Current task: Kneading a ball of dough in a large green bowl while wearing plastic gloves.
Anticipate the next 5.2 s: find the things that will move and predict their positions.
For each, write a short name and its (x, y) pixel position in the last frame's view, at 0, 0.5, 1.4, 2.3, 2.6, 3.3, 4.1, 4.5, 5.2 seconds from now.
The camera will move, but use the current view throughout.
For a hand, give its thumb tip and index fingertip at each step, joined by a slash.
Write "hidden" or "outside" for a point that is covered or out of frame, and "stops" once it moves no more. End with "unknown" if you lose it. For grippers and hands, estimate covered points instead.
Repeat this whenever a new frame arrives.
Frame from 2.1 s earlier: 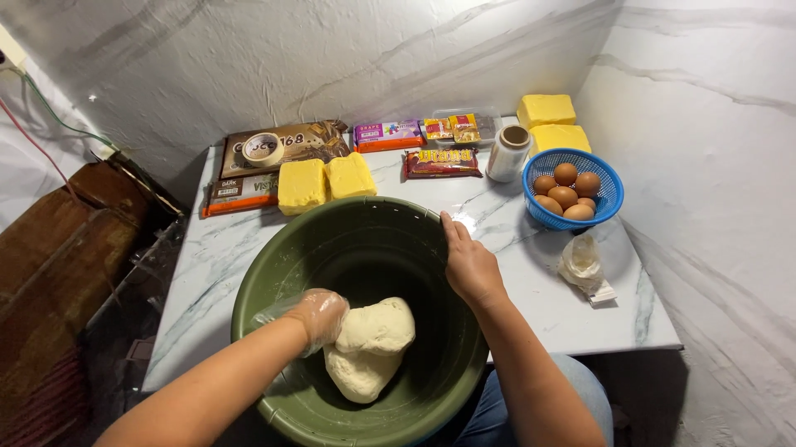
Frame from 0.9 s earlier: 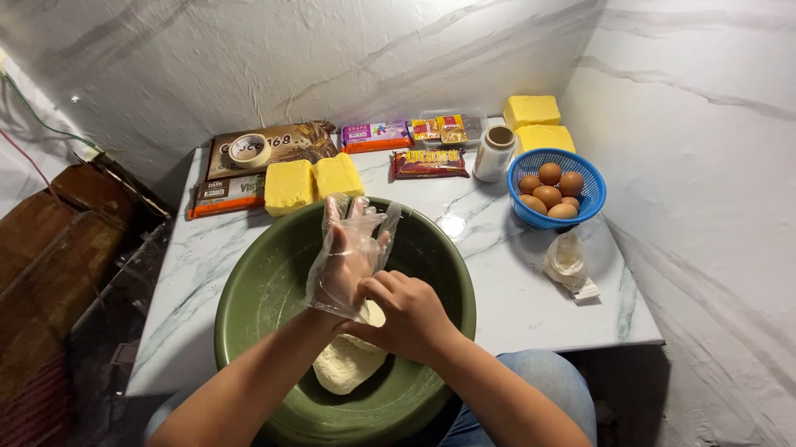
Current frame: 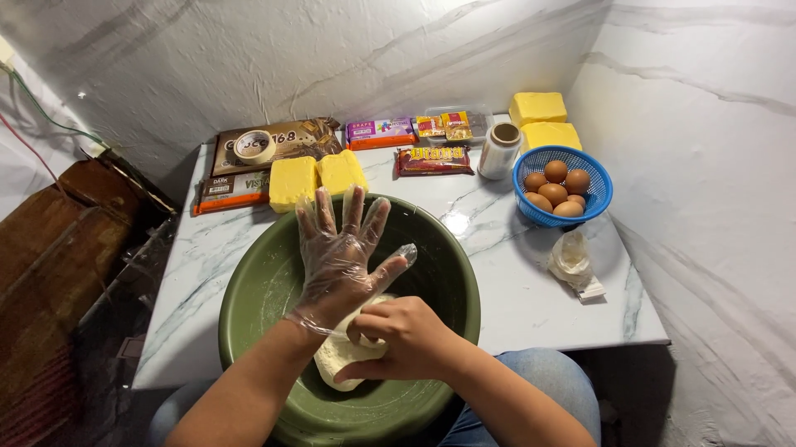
ball of pale dough: (346, 351) (346, 351) (344, 344) (396, 307) (394, 323) (397, 323) (391, 327) (392, 334) (364, 277)
left hand: (405, 259)/(386, 204) (419, 286)/(412, 220) (403, 326)/(391, 313) (383, 323)/(389, 293) (372, 353)/(374, 341) (381, 357)/(397, 326) (412, 308)/(386, 280) (410, 322)/(404, 301) (375, 287)/(364, 287)
right hand: (337, 380)/(365, 343) (357, 366)/(331, 375) (445, 260)/(425, 237) stops

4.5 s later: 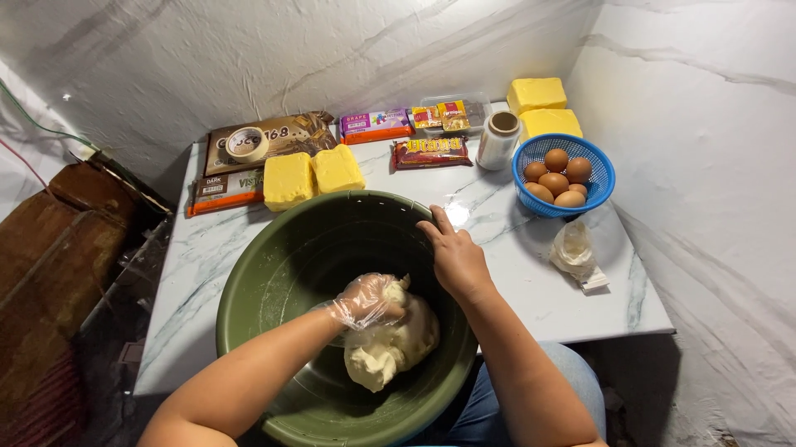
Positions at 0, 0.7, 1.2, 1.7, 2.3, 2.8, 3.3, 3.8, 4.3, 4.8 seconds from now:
ball of pale dough: (392, 333) (360, 278) (387, 324) (387, 299) (387, 302) (391, 300) (397, 293) (395, 293) (372, 288) (390, 288)
left hand: (410, 317)/(404, 296) (373, 284)/(362, 285) (386, 331)/(390, 321) (378, 302)/(389, 273) (383, 323)/(393, 270) (383, 307)/(387, 267) (392, 290)/(392, 269) (398, 302)/(413, 237) (428, 290)/(432, 274) (420, 281)/(399, 270)

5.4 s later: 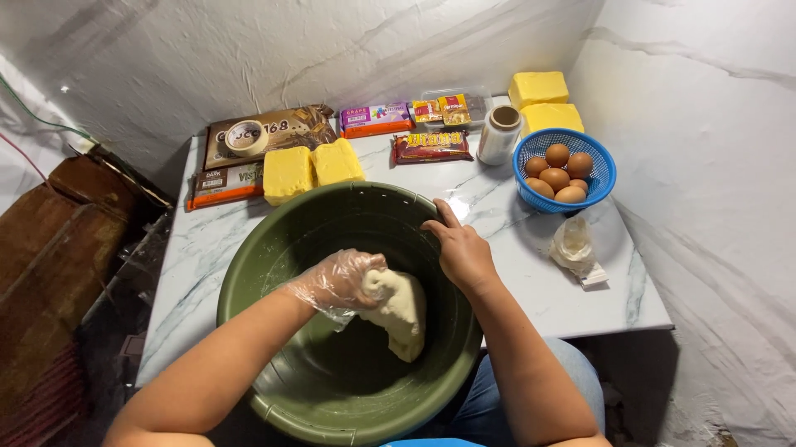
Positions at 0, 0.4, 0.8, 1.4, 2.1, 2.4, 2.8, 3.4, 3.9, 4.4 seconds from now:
ball of pale dough: (397, 308) (393, 317) (400, 311) (400, 310) (382, 286) stops
left hand: (383, 308)/(383, 276) (369, 325)/(363, 320) (372, 309)/(371, 316) (382, 312)/(404, 264) (382, 225)/(349, 181) (408, 230)/(351, 186) (409, 237)/(359, 186) (407, 237)/(364, 180) (309, 201)/(345, 169) (290, 206)/(317, 165)
right hand: (453, 245)/(424, 232) (448, 245)/(422, 233) (443, 244)/(422, 233) (447, 246)/(424, 229) (362, 284)/(380, 276) (357, 289)/(374, 274) (359, 281)/(369, 252) (357, 323)/(355, 321) (355, 295)/(352, 278) (346, 343)/(336, 344)

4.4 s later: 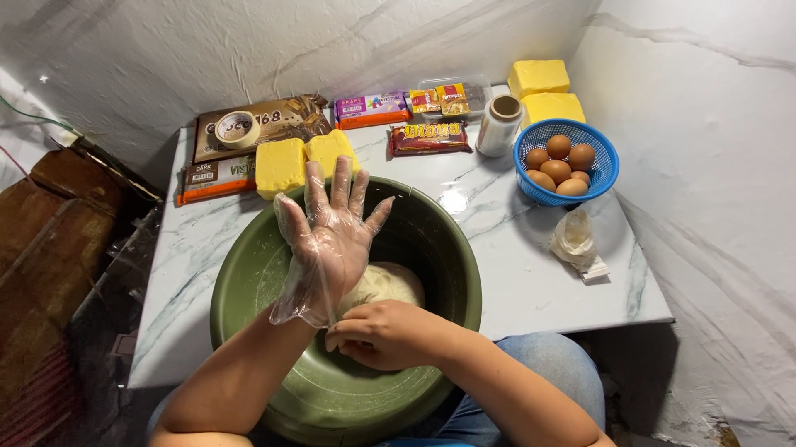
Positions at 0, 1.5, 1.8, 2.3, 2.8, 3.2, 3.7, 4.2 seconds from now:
ball of pale dough: (382, 296) (382, 296) (381, 306) (386, 307) (398, 318) (406, 326) (376, 339) (388, 321)
left hand: (280, 203)/(308, 159) (327, 185)/(327, 143) (394, 276)/(359, 252) (404, 289)/(366, 274) (409, 309)/(413, 291) (390, 412)/(378, 352) (339, 375)/(355, 371) (368, 341)/(380, 324)
right hand: (341, 345)/(331, 347) (348, 367)/(381, 349) (424, 217)/(442, 204) (437, 224)/(433, 195) (440, 224)/(434, 197) (442, 228)/(432, 203) (439, 228)/(430, 202) (439, 225)/(433, 196)

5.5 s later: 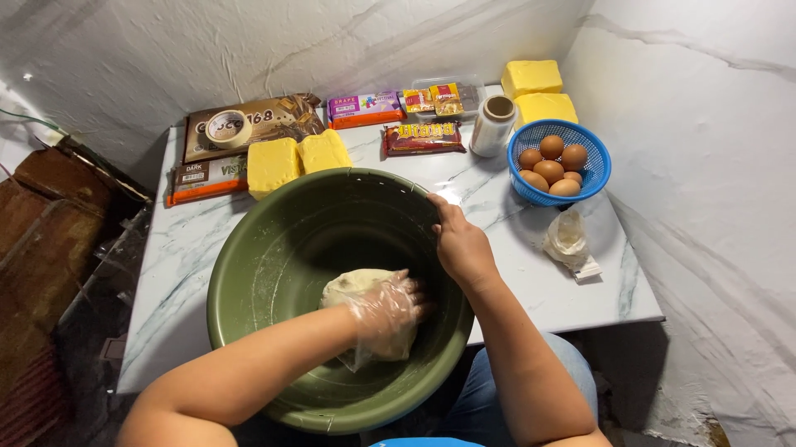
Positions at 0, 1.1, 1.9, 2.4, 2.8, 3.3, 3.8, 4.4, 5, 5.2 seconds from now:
ball of pale dough: (364, 308) (364, 316) (317, 317) (363, 304) (375, 300) (374, 306) (356, 294) (358, 305) (400, 315) (373, 317)
left hand: (423, 327)/(430, 311) (387, 308)/(391, 299) (288, 347)/(281, 331) (357, 353)/(351, 336) (383, 342)/(374, 307) (410, 292)/(413, 258) (406, 322)/(404, 308) (390, 260)/(389, 263) (371, 275)/(383, 264) (352, 288)/(349, 285)

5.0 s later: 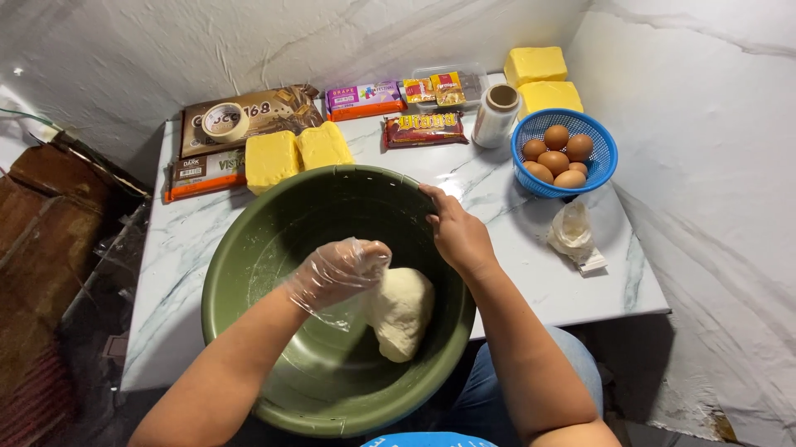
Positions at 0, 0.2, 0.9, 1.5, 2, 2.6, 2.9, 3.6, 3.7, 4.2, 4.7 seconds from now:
ball of pale dough: (400, 310) (374, 312) (372, 311) (357, 298) (378, 274) (368, 294) (351, 314) (360, 310) (363, 307) (377, 280) (378, 264)
left hand: (371, 270)/(383, 259) (352, 283)/(349, 280) (375, 264)/(382, 223) (406, 342)/(406, 287) (421, 237)/(405, 239) (405, 268)/(380, 270) (374, 350)/(359, 328) (399, 312)/(387, 300) (405, 302)/(392, 293) (406, 280)/(412, 242) (408, 234)/(408, 223)

